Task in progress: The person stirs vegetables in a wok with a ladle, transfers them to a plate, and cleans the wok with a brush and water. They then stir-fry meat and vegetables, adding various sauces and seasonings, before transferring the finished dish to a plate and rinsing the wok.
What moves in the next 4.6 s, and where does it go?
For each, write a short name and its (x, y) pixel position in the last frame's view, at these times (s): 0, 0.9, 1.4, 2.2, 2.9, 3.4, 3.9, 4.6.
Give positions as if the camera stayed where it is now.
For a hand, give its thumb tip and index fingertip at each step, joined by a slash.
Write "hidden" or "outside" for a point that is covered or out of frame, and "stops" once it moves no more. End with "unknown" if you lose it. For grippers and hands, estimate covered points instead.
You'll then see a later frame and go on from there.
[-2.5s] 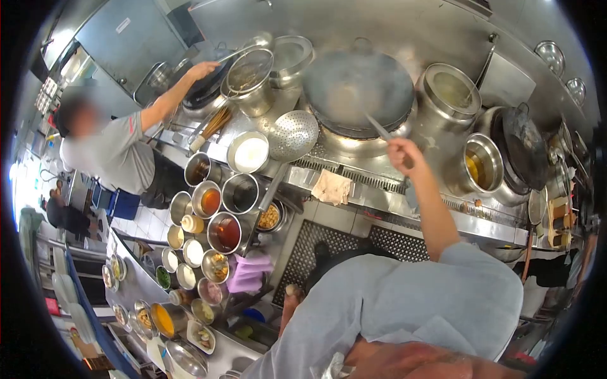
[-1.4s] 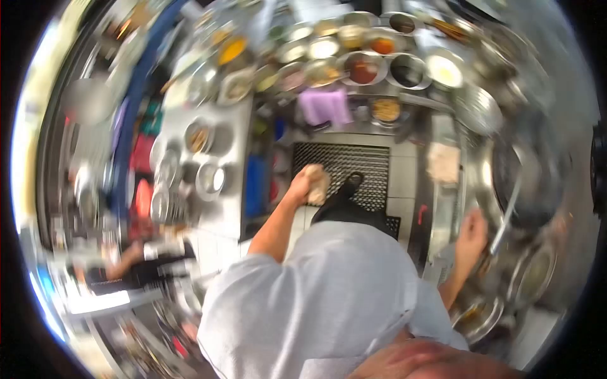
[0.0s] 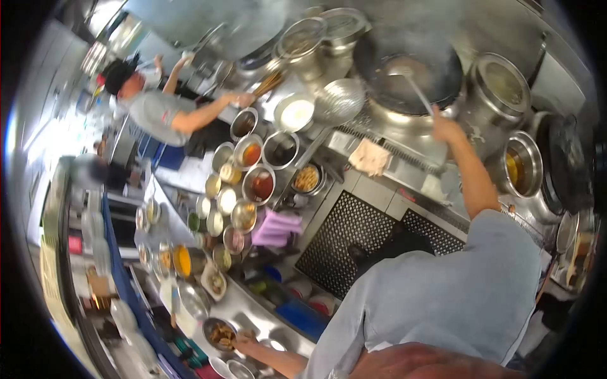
long-handled steel ladle: (420, 95) (443, 101) (431, 107) (418, 92) hidden hidden (421, 91) (418, 116)
folded beige cloth: (246, 337) (344, 47) (353, 5) (313, 246) (301, 353) (302, 285) (359, 147) (381, 105)
steel mixing bowl: (220, 334) (378, 46) (386, 7) (286, 208) (260, 362) (260, 362) hidden hidden
left hand: (235, 332)/(236, 331) (359, 55)/(356, 50) (375, 22)/(373, 18) (296, 230)/(293, 223) (287, 358)/(289, 352) (286, 286)/(303, 271) (345, 139)/(361, 138) (385, 96)/(388, 100)
right hand: (433, 131)/(436, 107) (446, 140)/(455, 122) (423, 152)/(438, 133) (418, 123)/(421, 100) (316, 313)/(308, 310) (332, 266)/(325, 255) (424, 132)/(437, 109) (439, 167)/(443, 154)

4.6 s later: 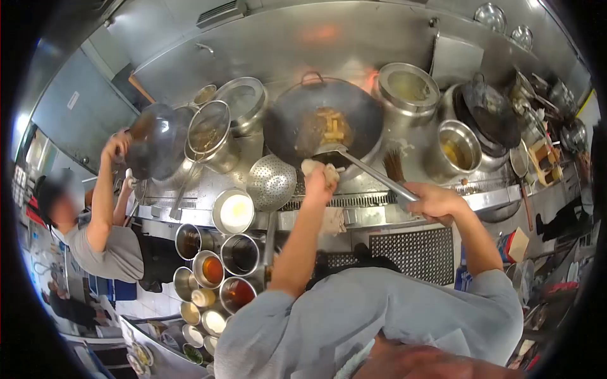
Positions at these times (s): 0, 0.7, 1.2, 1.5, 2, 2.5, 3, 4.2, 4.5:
large black wok: (324, 123) (326, 124) (327, 123) (322, 126) (326, 117) (326, 117) (326, 117) (328, 129) (330, 140)
long-handled steel ladle: (370, 171) (360, 164) (355, 151) (356, 147) (433, 95) (445, 95) (386, 102) (372, 163) (362, 138)
folded beige cloth: (320, 171) (313, 169) (312, 167) (312, 170) (337, 251) (375, 247) (348, 250) (322, 173) (328, 205)
left hand: (320, 161)/(324, 163) (318, 162)/(320, 162) (318, 167)/(319, 167) (317, 166)/(316, 165) (342, 248)/(342, 242) (376, 251)/(376, 235) (346, 244)/(354, 245) (326, 165)/(331, 166) (335, 197)/(331, 193)
right hand: (409, 206)/(404, 191) (390, 192)/(384, 177) (379, 181)/(378, 171) (367, 207)/(370, 187) (436, 104)/(432, 105) (456, 105)/(450, 103) (408, 131)/(401, 128) (408, 191)/(395, 173) (389, 168)/(383, 151)

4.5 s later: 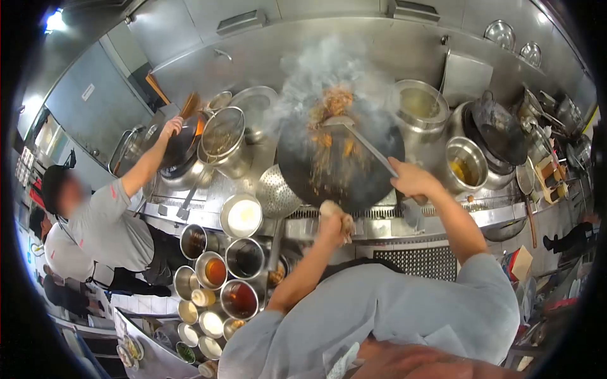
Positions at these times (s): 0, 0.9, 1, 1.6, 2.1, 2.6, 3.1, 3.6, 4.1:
large black wok: (340, 152) (336, 133) (336, 131) (337, 137) (339, 138) (337, 136) (341, 145) (339, 146) (340, 156)
long-handled steel ladle: (372, 150) (390, 154) (394, 154) (366, 149) (369, 152) (396, 152) (356, 188) (358, 198) (362, 183)
folded beige cloth: (336, 214) (323, 171) (325, 170) (329, 190) (331, 190) (328, 193) (322, 195) (323, 202) (344, 215)
left hand: (343, 207)/(339, 203) (329, 166)/(331, 168) (328, 162)/(331, 165) (335, 189)/(337, 189) (337, 185)/(336, 185) (333, 193)/(319, 184) (326, 195)/(328, 195) (333, 199)/(333, 201) (352, 214)/(352, 212)
right hand: (397, 180)/(392, 164) (415, 188)/(410, 167) (418, 190)/(413, 170) (391, 176)/(385, 160) (395, 183)/(390, 169) (405, 174)/(407, 173) (381, 203)/(367, 206) (373, 263)/(369, 260) (388, 201)/(386, 204)

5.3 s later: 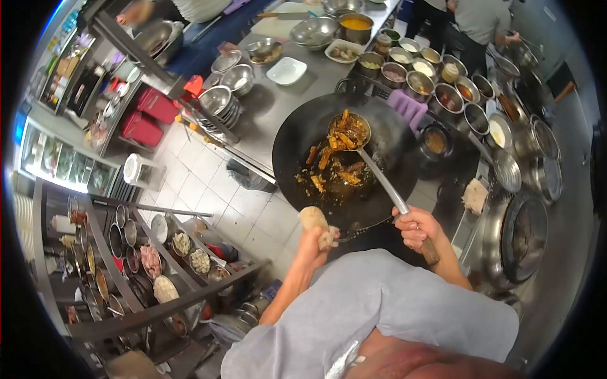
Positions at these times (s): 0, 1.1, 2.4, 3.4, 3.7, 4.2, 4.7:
large black wok: (345, 163) (281, 260) (337, 274) (356, 281) (354, 292) (346, 289) (351, 293)
long-handled steel ladle: (379, 177) (324, 70) (330, 210) (371, 252) (349, 238) (380, 266) (356, 254)
folded beige cloth: (318, 225) (337, 292) (393, 268) (402, 265) (400, 270) (398, 273) (395, 275)
left hand: (325, 232)/(328, 222) (332, 291)/(333, 287) (393, 263)/(389, 261) (402, 260)/(395, 267) (397, 262)/(392, 270) (397, 266)/(391, 272) (394, 267)/(389, 277)
right hand: (404, 215)/(397, 212) (354, 85)/(348, 80) (365, 174)/(359, 176) (380, 209)/(378, 214) (368, 204)/(360, 205) (385, 218)/(386, 224) (371, 217)/(368, 219)

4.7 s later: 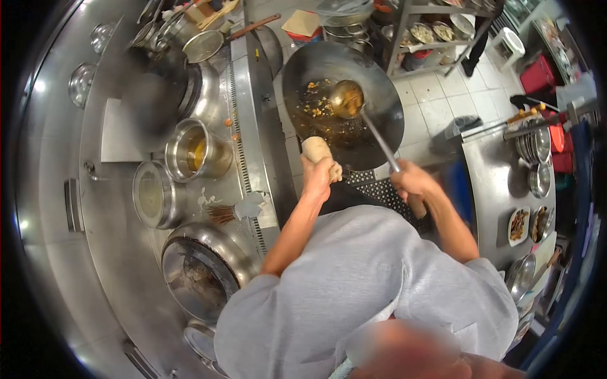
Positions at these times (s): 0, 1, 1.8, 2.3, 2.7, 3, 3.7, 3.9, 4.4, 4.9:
large black wok: (343, 106) (339, 115) (352, 117) (349, 122) (357, 124) (351, 120) (346, 113) (355, 92) (201, 196) (202, 290)
long-handled steel ladle: (377, 138) (347, 142) (415, 157) (521, 264) (515, 263) (518, 263) (435, 137) (387, 129) (389, 105) (183, 190)
folded beige cloth: (321, 154) (311, 158) (330, 159) (340, 153) (350, 154) (338, 147) (337, 140) (344, 143) (254, 307) (234, 314)
left hand: (330, 160)/(321, 149) (322, 162)/(315, 153) (324, 144)/(325, 147) (337, 151)/(338, 149) (347, 152)/(347, 146) (335, 140)/(338, 137) (332, 117)/(336, 119) (327, 129)/(332, 132) (250, 291)/(256, 286) (232, 308)/(233, 307)
right hand: (396, 178)/(393, 175) (386, 176)/(382, 173) (431, 227)/(426, 219) (490, 283)/(490, 281) (488, 280)/(491, 280) (488, 285)/(493, 283) (427, 198)/(428, 184) (413, 177)/(409, 164) (416, 174)/(405, 162) (253, 222)/(223, 195)

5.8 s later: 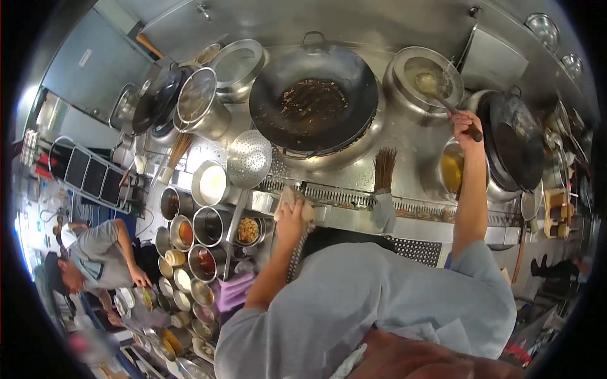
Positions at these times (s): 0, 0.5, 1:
long-handled steel ladle: (448, 105) (417, 96) (431, 122)
left hand: (306, 219)/(299, 197) (296, 182)/(293, 175) (320, 84)/(322, 82)
right hand: (461, 110)/(451, 111) (440, 122)/(423, 115) (422, 148)/(432, 133)

